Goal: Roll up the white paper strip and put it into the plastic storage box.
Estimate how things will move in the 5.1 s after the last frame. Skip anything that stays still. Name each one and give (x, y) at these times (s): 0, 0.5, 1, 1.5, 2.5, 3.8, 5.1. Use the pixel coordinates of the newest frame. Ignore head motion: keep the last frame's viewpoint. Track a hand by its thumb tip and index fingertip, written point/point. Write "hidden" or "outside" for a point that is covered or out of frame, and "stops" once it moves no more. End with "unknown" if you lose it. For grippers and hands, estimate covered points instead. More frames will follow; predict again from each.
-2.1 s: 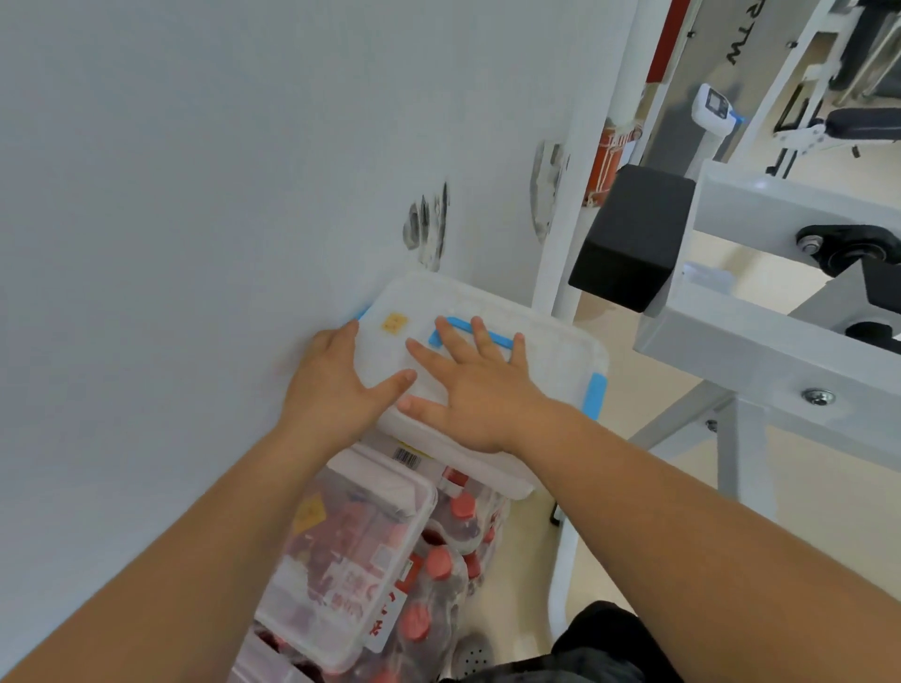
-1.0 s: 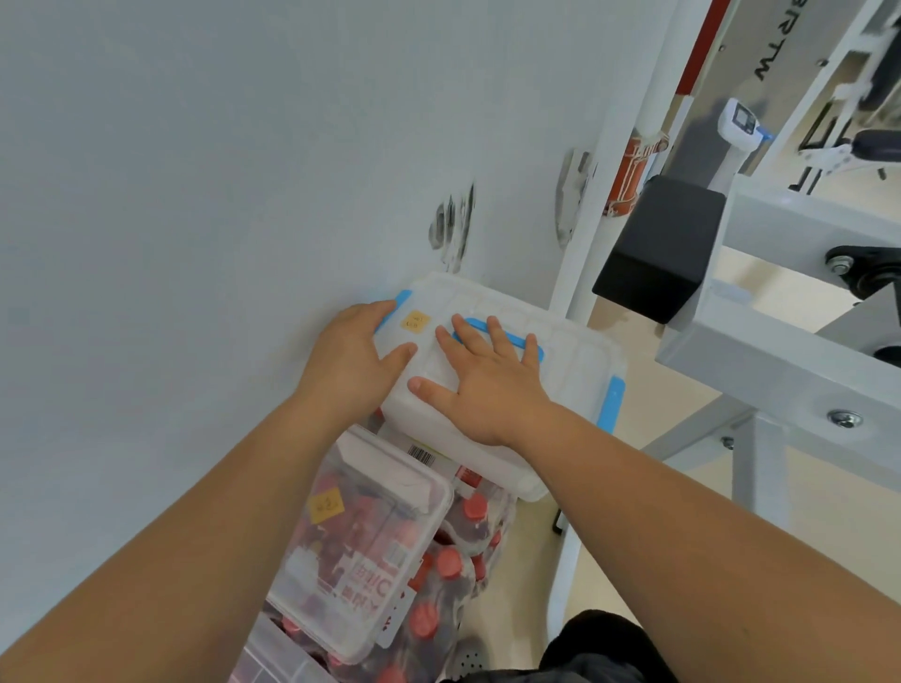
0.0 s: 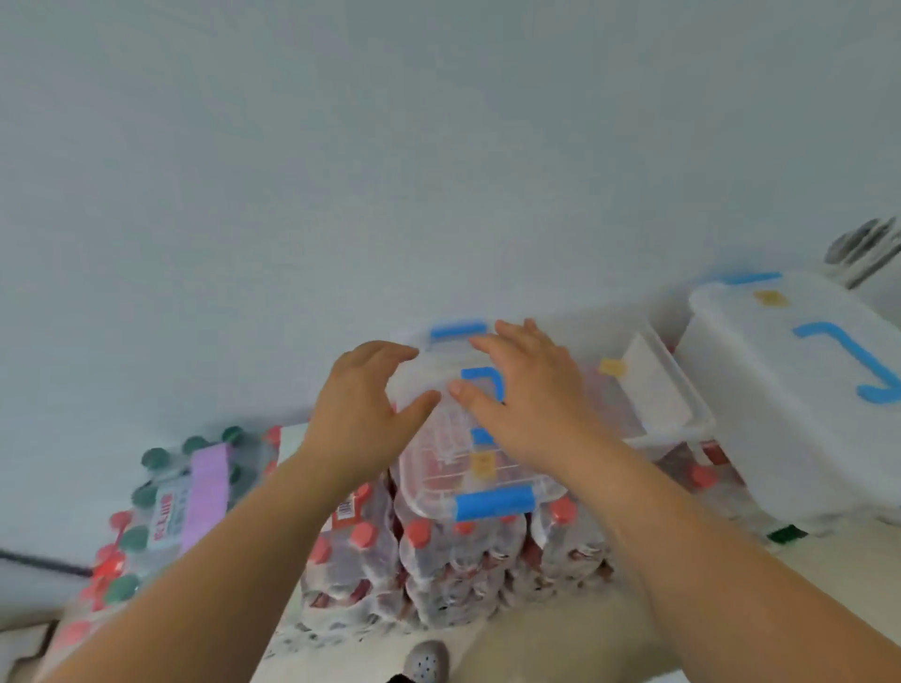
white paper strip: (291, 445) (291, 445) (245, 501) (230, 489) (33, 579) outside outside
left hand: (433, 392)/(412, 354) (248, 466)/(245, 438) (277, 446)/(274, 439) (271, 435)/(271, 439) (156, 527)/(149, 520) (170, 653)/(163, 638) (198, 661)/(199, 633)
right hand: (452, 377)/(471, 333) (254, 461)/(284, 430) (279, 464)/(307, 434) (284, 440)/(291, 434) (168, 521)/(156, 519) (203, 635)/(197, 623) (223, 651)/(205, 656)

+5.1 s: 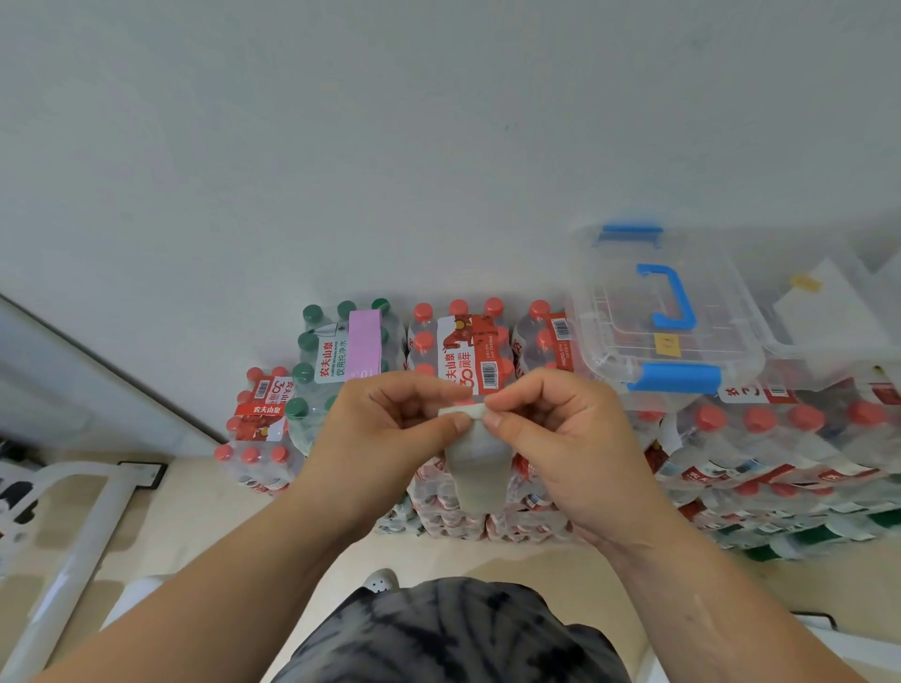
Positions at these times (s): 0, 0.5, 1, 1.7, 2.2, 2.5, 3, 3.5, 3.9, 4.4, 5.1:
white paper strip: (476, 451) (468, 462) (463, 463) (480, 469) (468, 456) (473, 451) (476, 438) (478, 443) (483, 431) (468, 446) (454, 459)
left hand: (462, 418)/(470, 393) (449, 419)/(456, 407) (442, 417)/(451, 409) (457, 429)/(468, 422) (449, 415)/(462, 410) (450, 403)/(460, 384) (450, 409)/(458, 388) (463, 398)/(476, 383) (464, 404)/(475, 378) (450, 412)/(459, 391) (442, 409)/(449, 390)
right hand: (484, 415)/(483, 407) (469, 416)/(470, 411) (459, 417)/(461, 401) (476, 420)/(478, 409) (470, 405)/(470, 399) (472, 403)/(477, 394) (482, 390)/(485, 382) (489, 390)/(488, 381) (495, 385)/(499, 383) (480, 386)/(485, 386) (469, 403)/(481, 393)

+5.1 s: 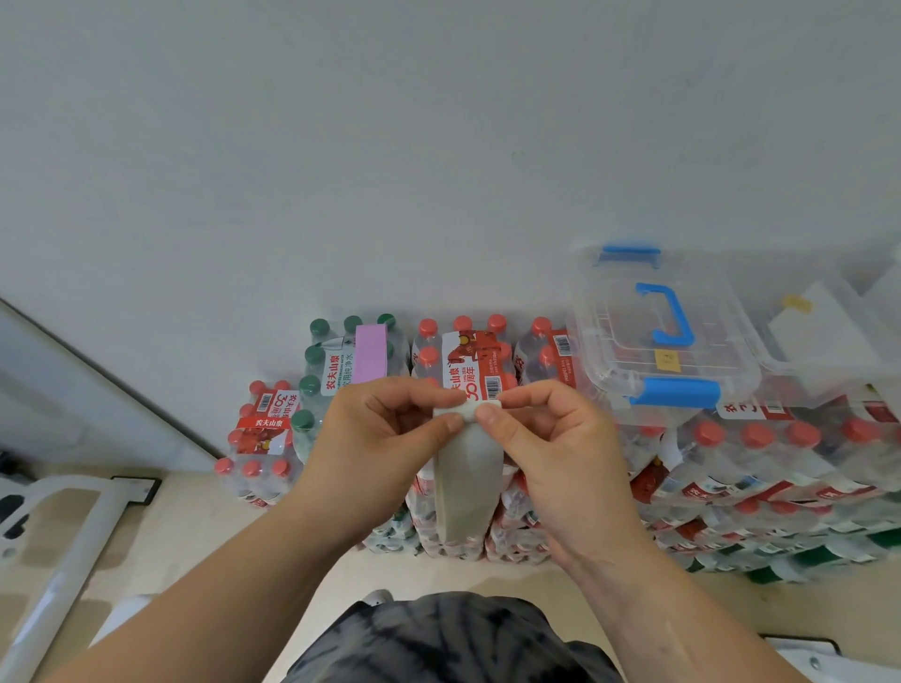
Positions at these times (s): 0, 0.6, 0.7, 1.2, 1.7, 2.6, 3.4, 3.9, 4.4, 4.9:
white paper strip: (467, 465) (465, 456) (472, 454) (475, 441) (468, 413) (478, 413) (501, 444) (494, 422) (500, 409) (497, 417)
left hand: (455, 417)/(462, 399) (452, 413)/(458, 393) (459, 413)/(467, 393) (455, 405)/(461, 386) (449, 389)/(449, 369) (447, 363)/(456, 354) (464, 402)/(466, 390) (481, 389)/(479, 376) (472, 381)/(482, 364) (464, 376)/(472, 361)
right hand: (483, 411)/(493, 402) (492, 401)/(495, 386) (496, 400)/(496, 384) (496, 392)/(501, 384) (489, 398)/(491, 373) (477, 398)/(491, 414) (498, 373)/(487, 392) (497, 380)/(501, 373) (514, 372)/(522, 375) (515, 377)/(514, 360)

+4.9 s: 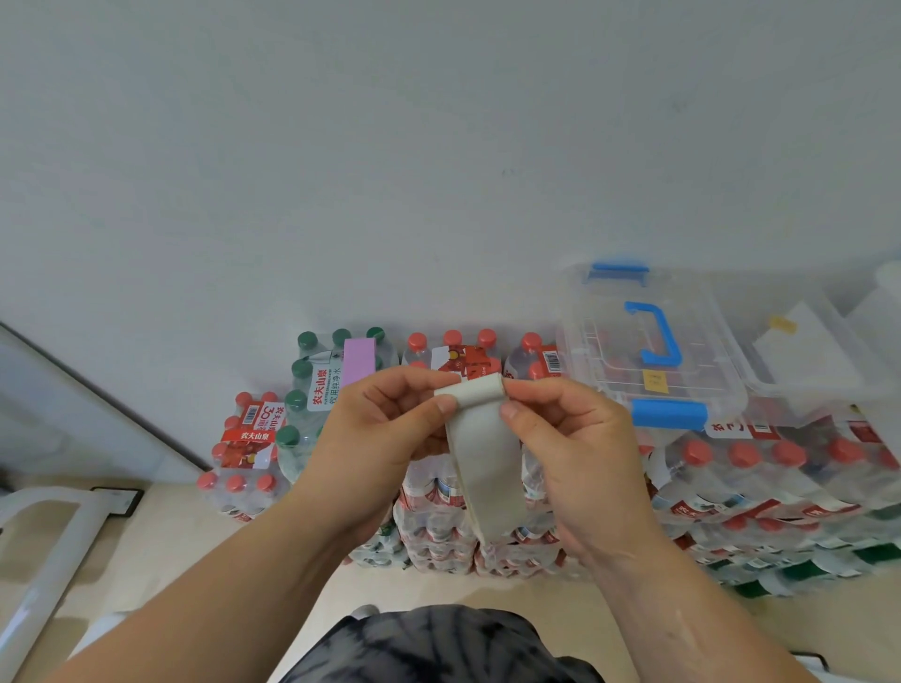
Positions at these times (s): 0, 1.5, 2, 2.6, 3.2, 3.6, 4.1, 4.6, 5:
white paper strip: (483, 444) (494, 431) (486, 444) (482, 450) (476, 438) (491, 456) (494, 449) (491, 442) (503, 441)
left hand: (449, 401)/(458, 385) (473, 403)/(473, 382) (470, 422)/(471, 396) (476, 414)/(475, 405) (473, 412)/(470, 387) (478, 415)/(474, 395) (479, 416)/(476, 395) (481, 409)/(483, 384) (484, 425)/(486, 389)
right hand: (501, 403)/(500, 386) (510, 390)/(518, 394) (510, 394)/(516, 398) (505, 403)/(513, 408) (502, 410)/(509, 401) (504, 409)/(516, 403) (509, 394)/(516, 404) (516, 402)/(521, 406) (518, 399)/(525, 410)

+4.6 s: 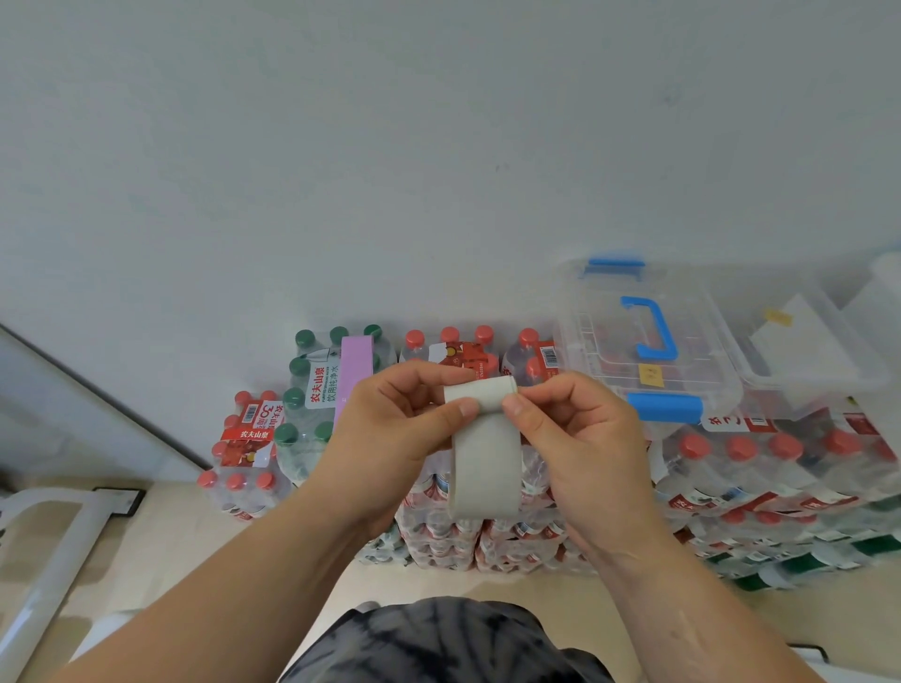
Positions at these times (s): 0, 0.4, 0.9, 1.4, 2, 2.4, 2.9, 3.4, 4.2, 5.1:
white paper strip: (484, 437) (496, 435) (491, 428) (489, 420) (479, 422) (483, 423) (474, 427) (474, 422) (461, 401) (562, 332)
left hand: (475, 403)/(476, 379) (478, 419)/(479, 384) (479, 411)/(472, 383) (475, 395)/(475, 377) (470, 403)/(474, 377) (474, 425)/(473, 388) (474, 426)/(473, 397) (464, 409)/(473, 400) (463, 413)/(466, 392) (566, 358)/(585, 324)
right hand: (509, 397)/(514, 400) (511, 393)/(518, 404) (510, 392)/(515, 392) (510, 394)/(518, 391) (501, 395)/(508, 404) (499, 402)/(506, 409) (491, 400)/(501, 419) (490, 416)/(503, 419) (483, 409)/(495, 391) (565, 330)/(587, 318)

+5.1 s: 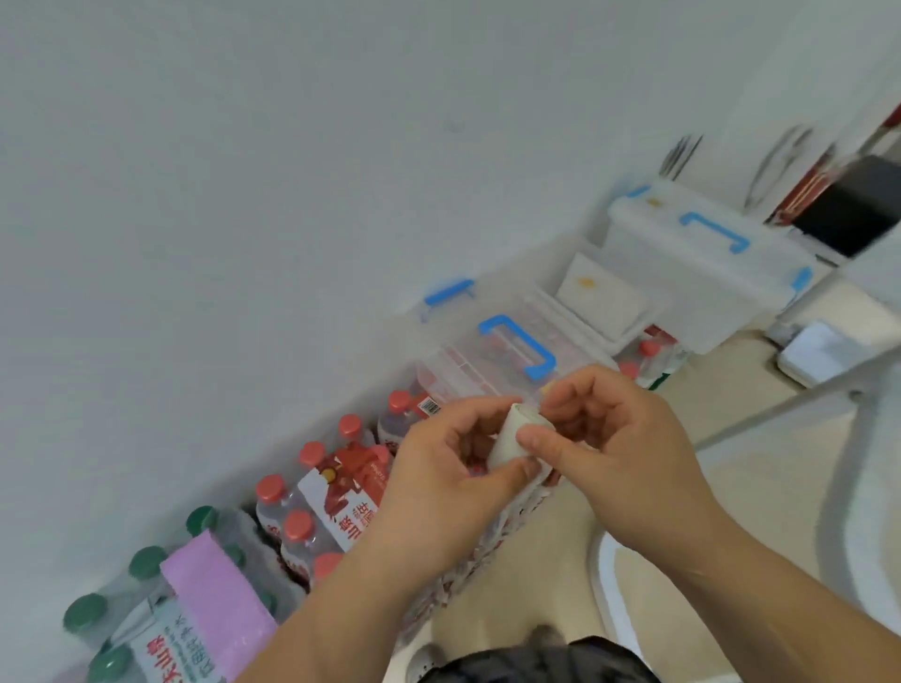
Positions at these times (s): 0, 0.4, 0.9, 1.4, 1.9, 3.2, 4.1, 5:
white paper strip: (518, 437) (605, 377) (622, 299) (599, 300) (605, 302) (618, 297) (616, 280) (617, 260)
clear plastic inner tray with yellow sticker: (580, 299) (580, 299) (580, 299) (580, 299) (586, 288) (592, 280) stops
left hand: (537, 461)/(532, 414) (623, 394)/(626, 349) (616, 320)/(655, 314) (615, 342)/(621, 320) (613, 341)/(606, 333) (611, 331)/(623, 319) (613, 314)/(626, 298) (618, 285)/(628, 271)
right hand: (520, 433)/(544, 415) (619, 379)/(633, 375) (667, 328)/(672, 325) (631, 344)/(628, 325) (617, 340)/(625, 346) (620, 328)/(616, 333) (621, 336)/(622, 338) (633, 325)/(617, 337)

